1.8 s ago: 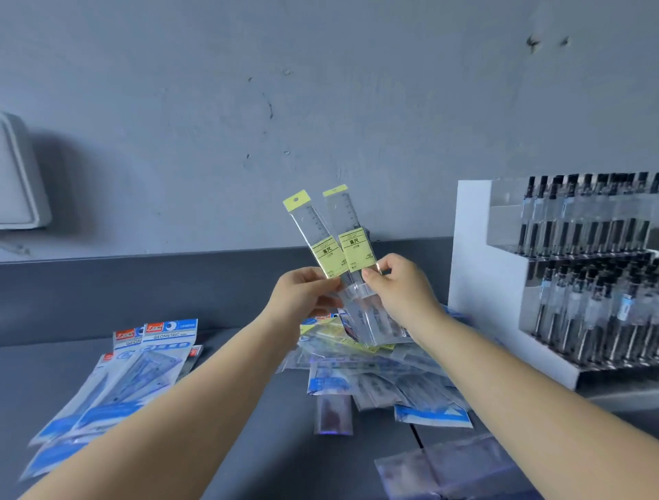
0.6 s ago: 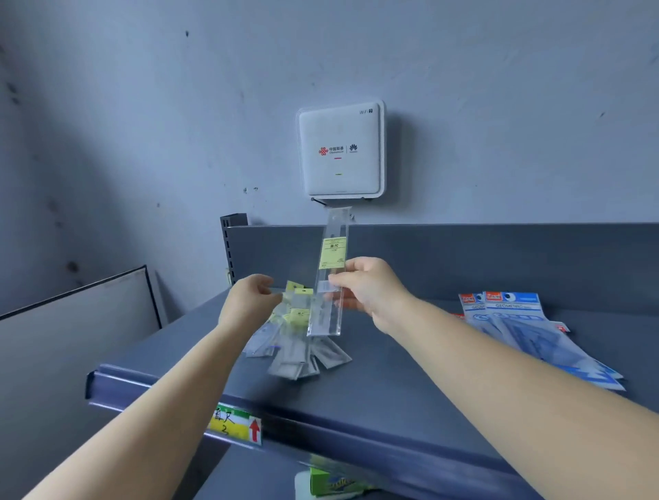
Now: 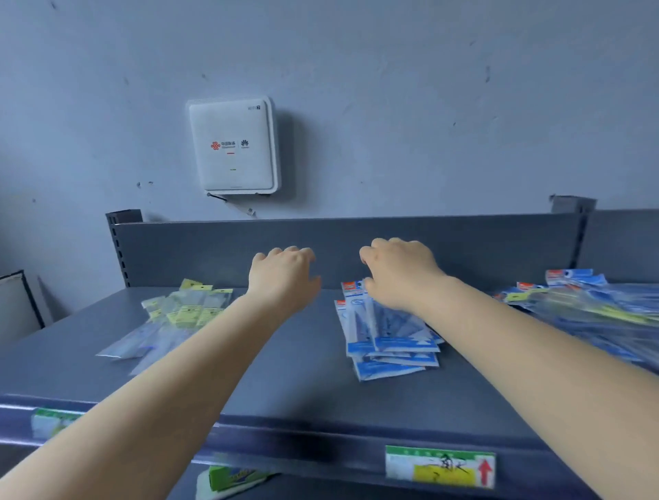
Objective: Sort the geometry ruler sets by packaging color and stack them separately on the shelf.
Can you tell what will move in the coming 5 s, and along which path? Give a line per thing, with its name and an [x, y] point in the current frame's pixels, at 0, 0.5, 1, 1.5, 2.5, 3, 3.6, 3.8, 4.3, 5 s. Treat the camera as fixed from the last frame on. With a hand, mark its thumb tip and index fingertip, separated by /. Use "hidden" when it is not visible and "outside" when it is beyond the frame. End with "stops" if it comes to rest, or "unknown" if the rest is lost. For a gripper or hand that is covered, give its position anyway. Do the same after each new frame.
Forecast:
blue set square pack: hidden hidden hidden [625, 280] [602, 273] [613, 276] [396, 276] [372, 328] hidden hidden
blue set square pack: outside outside outside [633, 271] [616, 262] [633, 268] [481, 250] [440, 250] [408, 323] [408, 323]
left hand: [317, 269]/[312, 252] [542, 290]/[526, 276] [616, 288]/[579, 285] [569, 240]/[571, 224] [591, 261]/[587, 256] [604, 268]/[606, 267] [398, 279]/[387, 273] [366, 286]/[343, 266] [478, 262]/[471, 252] [593, 302]/[563, 292]
right hand: [364, 266]/[362, 255] [605, 282]/[593, 271] outside [627, 268]/[614, 259] [654, 245]/[658, 252] [640, 269]/[651, 275] [493, 250]/[497, 258] [453, 249]/[459, 260] [541, 266]/[529, 260] outside

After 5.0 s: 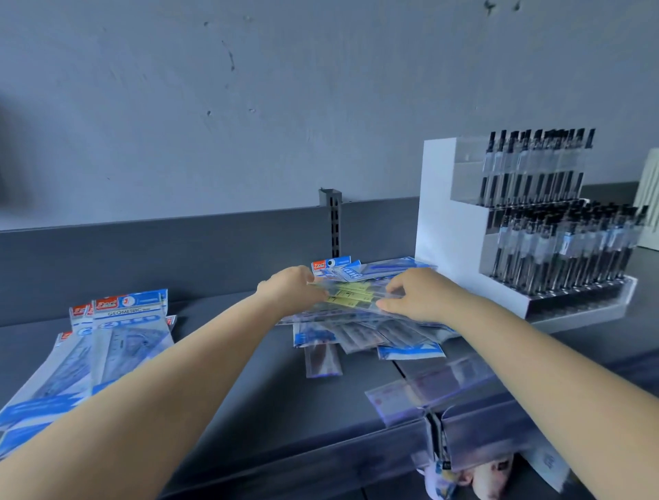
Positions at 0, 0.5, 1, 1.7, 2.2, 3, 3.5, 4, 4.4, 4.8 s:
pair of yellow-label rulers: [352, 297] [341, 298] [299, 261] [39, 310] outside outside outside hidden hidden hidden
clear ruler with yellow label: hidden [345, 295] [304, 260] [114, 258] outside stops
left hand: [326, 290]/[313, 282] [316, 267]/[307, 261] [321, 272]/[317, 268] [46, 308]/[44, 289] outside outside outside/[1, 290] [268, 309]/[266, 296] [333, 293]/[326, 280] [379, 284]/[347, 298]
right hand: [377, 301]/[389, 297] [385, 285]/[395, 301] [329, 291]/[332, 284] [98, 293]/[102, 305] outside outside [21, 310]/[34, 297] [313, 299]/[311, 289] [399, 284]/[396, 272] [408, 289]/[402, 276]

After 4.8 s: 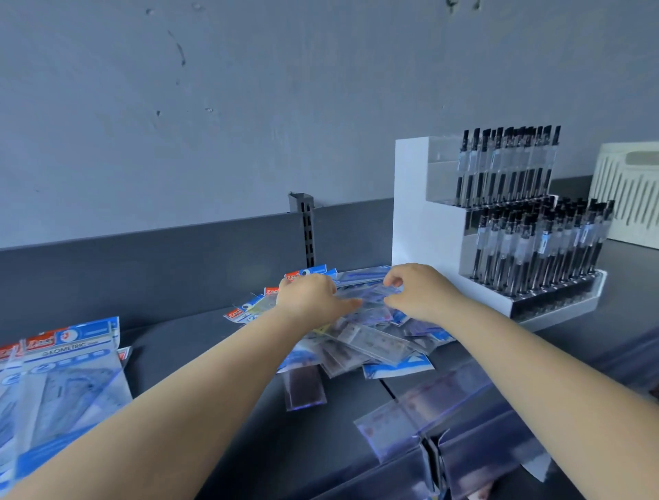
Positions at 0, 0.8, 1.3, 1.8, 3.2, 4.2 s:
clear ruler in plain sleeve: [366, 299] [281, 260] [248, 271] [220, 297] [95, 392] outside
blue set square pack with barcode back: hidden [371, 288] [355, 280] [316, 241] [139, 330] outside
left hand: [359, 294]/[325, 310] [250, 251]/[245, 245] [235, 232]/[233, 233] [204, 227]/[201, 228] [37, 369]/[6, 380] outside
right hand: [389, 296]/[382, 282] [360, 274]/[346, 260] [357, 261]/[350, 269] [321, 225]/[324, 232] [147, 293]/[123, 297] outside

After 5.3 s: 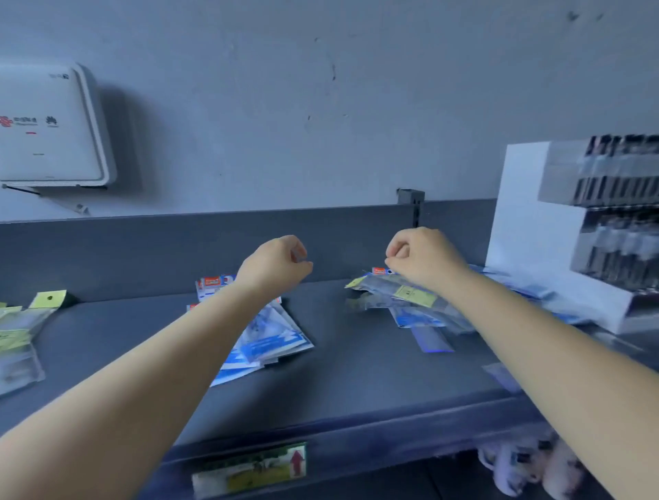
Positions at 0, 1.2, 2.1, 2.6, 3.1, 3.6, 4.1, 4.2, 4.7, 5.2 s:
clear ruler with yellow label: [424, 302] [428, 318] [386, 277] [225, 340] outside outside outside hidden hidden hidden
blue set square pack: hidden [463, 283] [427, 242] [289, 276] [248, 328] stops
left hand: [306, 261]/[305, 258] [394, 289]/[372, 290] [346, 241]/[338, 225] [196, 249]/[189, 259] [5, 242]/outside outside [237, 276]/[221, 262] [290, 279]/[272, 265] [425, 282]/[405, 270] [415, 290]/[402, 274]
right hand: [394, 258]/[387, 260] [438, 270]/[432, 263] [423, 217]/[423, 221] [285, 246]/[292, 252] [149, 284]/[152, 281] [97, 302]/[96, 301] [263, 280]/[263, 272] [310, 281]/[308, 270] [470, 273]/[464, 267] [441, 282]/[433, 271]

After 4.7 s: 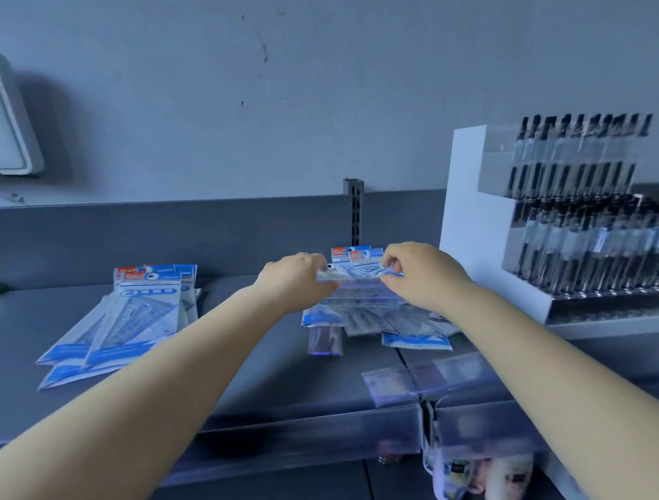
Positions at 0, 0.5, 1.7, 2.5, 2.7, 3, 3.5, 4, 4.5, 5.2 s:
clear ruler in plain sleeve: hidden hidden [328, 278] [177, 247] [74, 260] outside outside hidden hidden hidden
purple-tinted ruler in sleeve: [362, 295] [362, 295] [358, 300] [257, 278] [204, 275] [61, 288] outside outside stops
left hand: [337, 279]/[325, 265] [336, 286]/[331, 269] [309, 269]/[311, 269] [186, 243]/[185, 239] [73, 254]/[72, 249] outside outside outside [238, 284]/[234, 263] [324, 303]/[327, 292]
right hand: [383, 270]/[381, 263] [361, 279]/[361, 266] [354, 292]/[359, 291] [225, 264]/[222, 278] [161, 280]/[139, 281] outside outside outside [260, 285]/[270, 269] [361, 296]/[367, 279]

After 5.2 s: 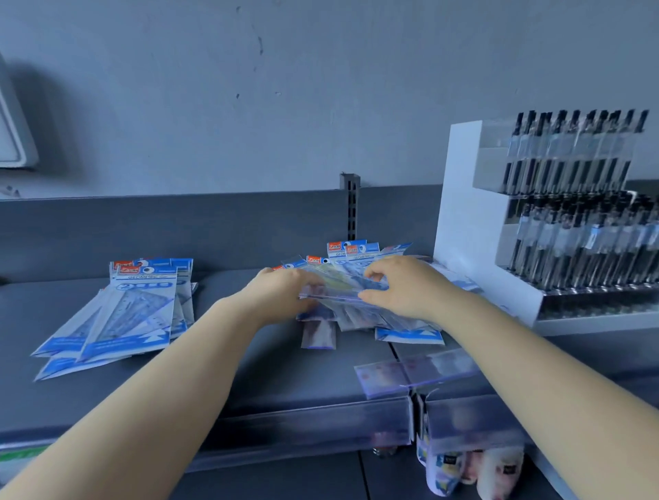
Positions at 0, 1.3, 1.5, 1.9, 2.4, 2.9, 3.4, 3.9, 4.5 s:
clear ruler in plain sleeve: [335, 289] [198, 207] [83, 227] outside outside hidden hidden hidden hidden
purple-tinted ruler in sleeve: [355, 300] [248, 217] [140, 225] outside outside outside hidden hidden hidden
left hand: [319, 298]/[322, 287] [206, 207]/[209, 206] [80, 223]/[78, 211] outside outside [111, 267]/[114, 255] [310, 287]/[310, 270] [375, 273]/[365, 260] [384, 266]/[364, 276]
right hand: [355, 291]/[361, 274] [258, 231]/[245, 233] [159, 241]/[132, 238] outside outside [146, 267]/[148, 252] [367, 284]/[370, 271] [422, 262]/[417, 251] [406, 278]/[427, 258]

